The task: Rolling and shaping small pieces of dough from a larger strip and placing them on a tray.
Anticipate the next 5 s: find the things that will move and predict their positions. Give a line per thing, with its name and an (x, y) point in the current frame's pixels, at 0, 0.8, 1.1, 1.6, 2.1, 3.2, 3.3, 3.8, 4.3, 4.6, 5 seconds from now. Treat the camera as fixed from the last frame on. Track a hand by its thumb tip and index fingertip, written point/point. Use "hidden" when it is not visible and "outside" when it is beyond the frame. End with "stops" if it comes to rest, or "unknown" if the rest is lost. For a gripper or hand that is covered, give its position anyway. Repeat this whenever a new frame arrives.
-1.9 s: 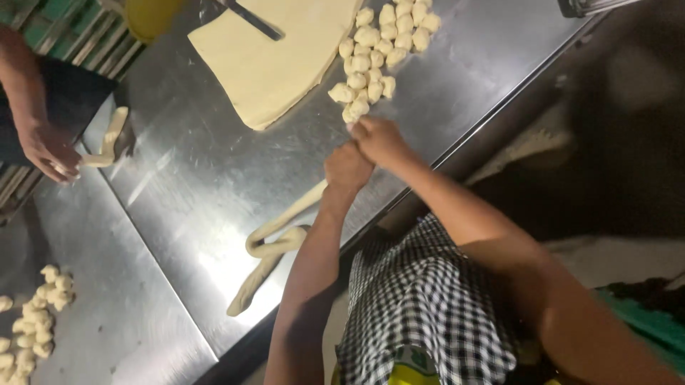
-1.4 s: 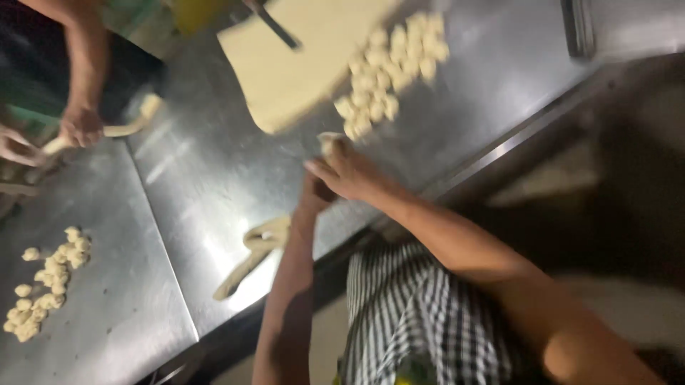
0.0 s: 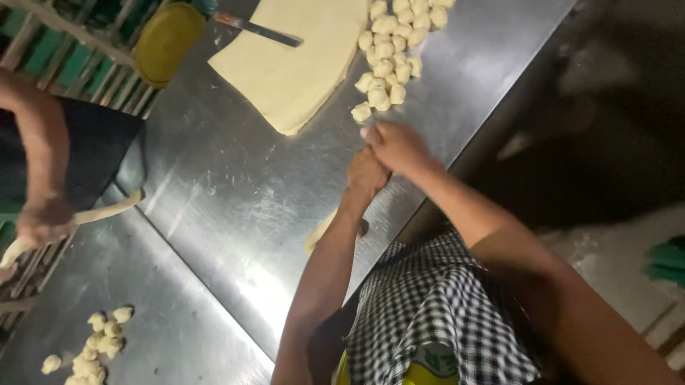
long dough strip: (321, 233) (323, 258) (342, 251) (342, 254) (331, 240) (282, 295) (287, 301) (318, 264) (318, 273) (313, 279) (334, 250)
left hand: (394, 159)/(387, 152) (382, 187)/(379, 185) (409, 152)/(398, 149) (397, 187)/(377, 163) (382, 176)/(376, 178) (377, 168)/(367, 168) (371, 179)/(364, 168) (375, 190)/(356, 167) (377, 178)/(369, 183) (374, 180)/(365, 177) (357, 188)/(353, 171)
right hand: (364, 131)/(378, 141) (363, 169)/(372, 171) (399, 134)/(405, 138) (386, 180)/(389, 179) (367, 155)/(379, 161) (356, 147)/(377, 155) (363, 161)/(377, 172) (360, 188)/(363, 183) (353, 165)/(372, 167) (354, 164)/(371, 165) (327, 220)/(326, 223)

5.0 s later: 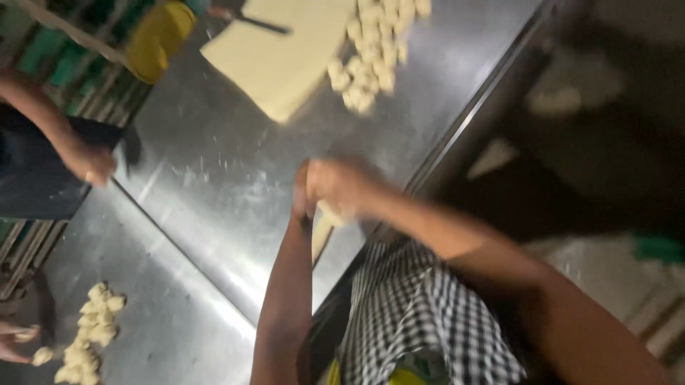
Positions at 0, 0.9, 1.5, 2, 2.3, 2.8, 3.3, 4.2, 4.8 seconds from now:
long dough strip: (323, 230) (304, 240) (344, 216) (347, 218) (374, 208) (423, 189) (402, 195) (371, 205) (389, 204)
left hand: (347, 175)/(342, 158) (376, 154)/(373, 149) (405, 157)/(393, 153) (405, 160)/(397, 160) (408, 157)/(397, 159) (442, 130)/(424, 116) (439, 163)/(432, 161) (377, 156)/(380, 149) (409, 163)/(402, 160)
right hand: (315, 194)/(315, 197) (373, 152)/(374, 157) (396, 131)/(405, 136) (391, 132)/(404, 138) (411, 139)/(416, 148) (444, 137)/(441, 137) (450, 149)/(454, 137) (397, 126)/(403, 117) (411, 145)/(411, 143)

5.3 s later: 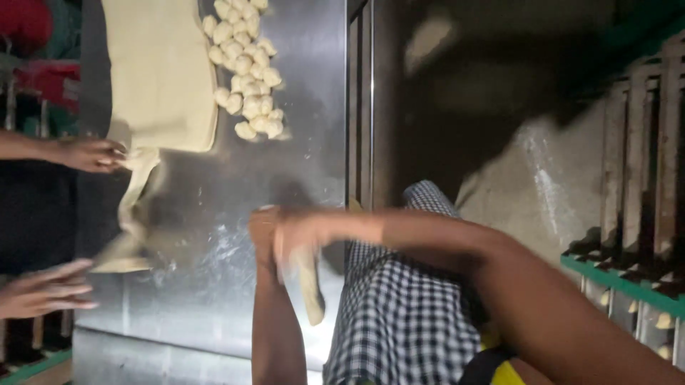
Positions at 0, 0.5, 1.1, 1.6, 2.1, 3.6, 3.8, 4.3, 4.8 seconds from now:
long dough strip: (307, 276) (312, 266) (328, 217) (291, 278) (305, 285) (323, 274) (315, 268) stops
left hand: (285, 213)/(273, 221) (314, 236)/(277, 218) (343, 253)/(307, 225) (320, 226)/(314, 226) (296, 227)/(291, 228) (322, 204)/(316, 203) (315, 222)/(307, 199) (308, 231)/(309, 231) (310, 220)/(302, 221)
right hand: (266, 194)/(286, 187) (305, 221)/(296, 213) (344, 200)/(332, 188) (302, 225)/(305, 223) (269, 228)/(278, 219) (293, 191)/(309, 190) (297, 227)/(300, 222) (293, 235)/(291, 226) (295, 209)/(306, 211)

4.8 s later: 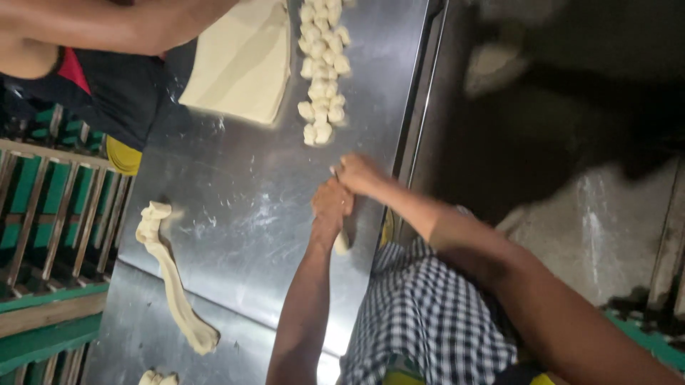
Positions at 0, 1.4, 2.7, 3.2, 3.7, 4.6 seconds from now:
left hand: (345, 187)/(337, 188) (356, 189)/(347, 186) (352, 214)/(338, 202) (363, 193)/(352, 199) (357, 215)/(339, 204) (335, 215)/(339, 226)
right hand: (333, 172)/(343, 176) (309, 195)/(319, 169) (338, 209)/(335, 207) (333, 181)/(346, 179) (315, 219)/(325, 196) outside

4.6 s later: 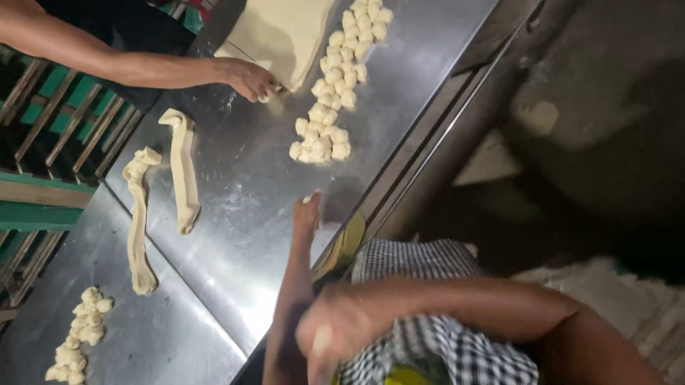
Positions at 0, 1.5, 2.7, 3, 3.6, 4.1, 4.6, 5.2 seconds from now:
small dough ball: hidden (390, 7) hidden hidden hidden outside (404, 43) (410, 17)
left hand: (324, 196)/(323, 208) (268, 82)/(261, 82) outside outside outside outside (418, 12)/outside outside
right hand: (324, 360)/(315, 355) (542, 193)/(547, 185) outside outside outside outside outside outside

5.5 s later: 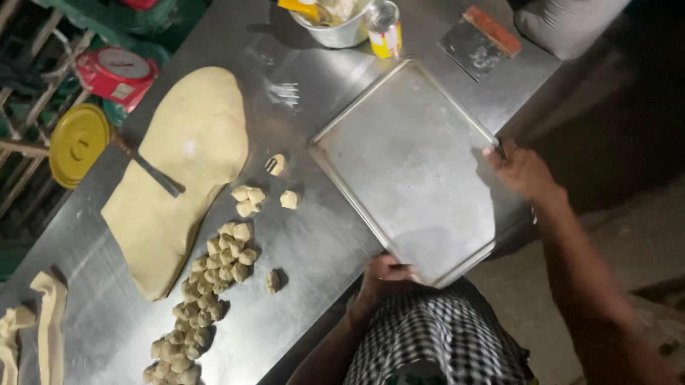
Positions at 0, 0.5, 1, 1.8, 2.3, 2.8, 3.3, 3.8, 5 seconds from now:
metal baking trays: (415, 174) (441, 178) (436, 135) (455, 113) (461, 108) (467, 109) (455, 123) (469, 119) (400, 188)
dough scraper with orange handle: (479, 44) (479, 44) (479, 44) outside outside outside outside outside hidden
yellow and white can: (384, 30) (384, 30) (384, 30) (384, 30) outside outside (376, 14) (376, 14) hidden
left hand: (405, 264)/(398, 263) (338, 160)/(330, 160) (346, 172)/(343, 180) (353, 170)/(341, 162) (366, 173)/(359, 164) (370, 174)/(363, 161) (360, 184)/(358, 179) (366, 182)/(366, 182) (281, 363)/(272, 354)
right hand: (485, 148)/(503, 145) (530, 192)/(522, 211) (513, 97)/(534, 106) outside (397, 39)/outside (386, 32)/outside (536, 30)/(549, 17) (575, 88)/(574, 87) (350, 287)/(353, 280)

